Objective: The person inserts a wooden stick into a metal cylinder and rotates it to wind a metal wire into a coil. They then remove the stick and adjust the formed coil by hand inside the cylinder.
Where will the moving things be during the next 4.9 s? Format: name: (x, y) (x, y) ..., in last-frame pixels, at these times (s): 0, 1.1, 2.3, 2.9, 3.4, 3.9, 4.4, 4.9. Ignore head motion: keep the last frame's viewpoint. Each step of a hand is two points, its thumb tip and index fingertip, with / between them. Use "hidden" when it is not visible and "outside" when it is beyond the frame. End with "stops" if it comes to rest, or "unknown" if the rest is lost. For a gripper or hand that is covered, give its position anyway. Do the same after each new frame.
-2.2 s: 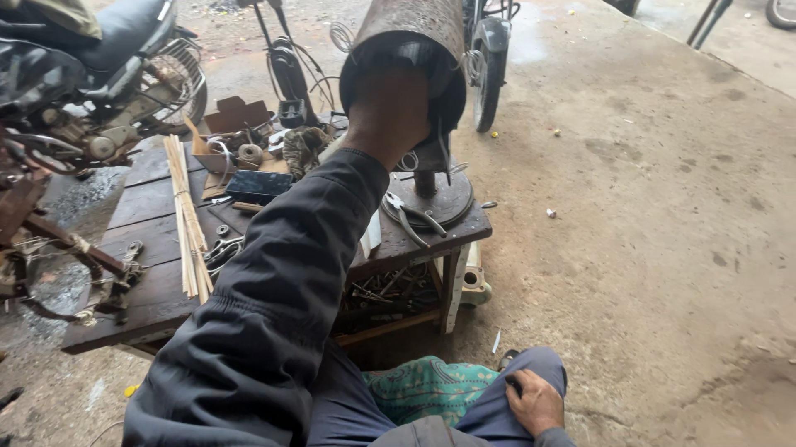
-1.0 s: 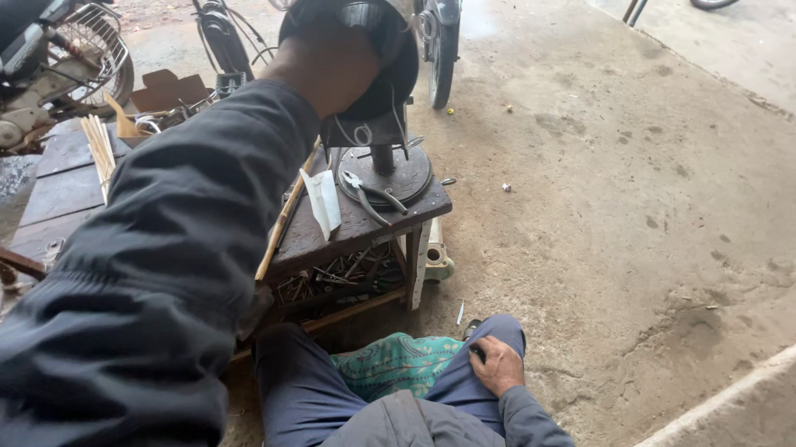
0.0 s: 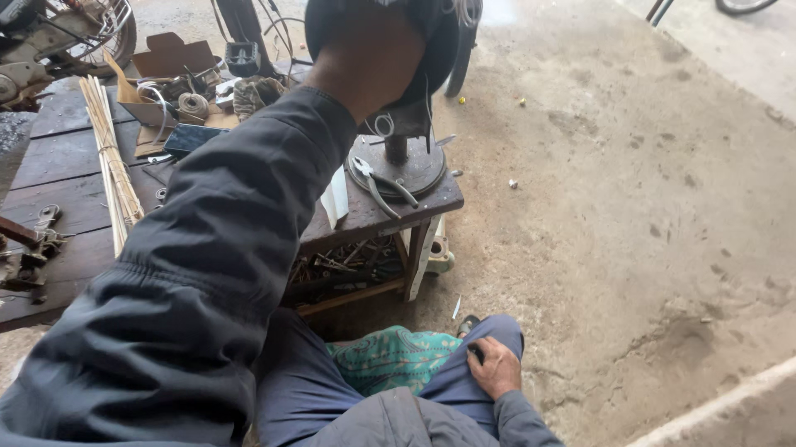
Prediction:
rusty metal cylinder (motor stator) on swivel stand: (386, 19) (386, 19) (386, 19) (386, 19) (386, 19) (386, 19) (386, 19) outside
small black hand tool: (476, 353) (476, 352) (478, 352) (453, 191) hidden hidden hidden hidden
left hand: (400, 45)/(397, 47) (400, 64)/(405, 47) (375, 41)/(383, 24) (389, 140)/(371, 46) (405, 96)/(386, 63) (407, 76)/(407, 58) (326, 143)/(318, 76) (337, 69)/outside
right hand: (466, 348)/(469, 342) (464, 347)/(468, 340) (464, 344)/(466, 333) (450, 181)/(449, 173) (405, 53)/(401, 45) (402, 31)/(396, 14) (400, 101)/(407, 99) (411, 51)/(415, 14)

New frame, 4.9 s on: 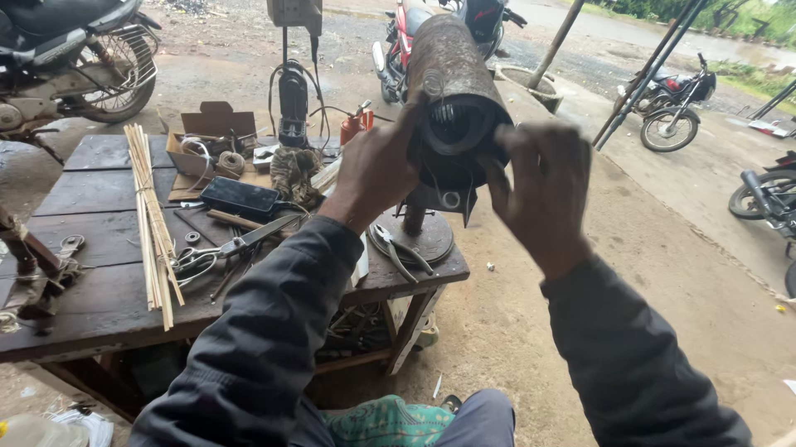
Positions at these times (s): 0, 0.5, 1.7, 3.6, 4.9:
rusty metal cylinder (motor stator) on swivel stand: (453, 93) (463, 86) (457, 91) (484, 120) (461, 99)
left hand: (408, 161)/(420, 87) (481, 132)/(512, 90) (539, 89)/(520, 94) (525, 106)/(516, 93) (465, 76)/(473, 84)
right hand: (486, 161)/(497, 140) (518, 114)/(544, 79) (501, 112)/(551, 101) (451, 141)/(449, 137) (458, 165)/(453, 144)

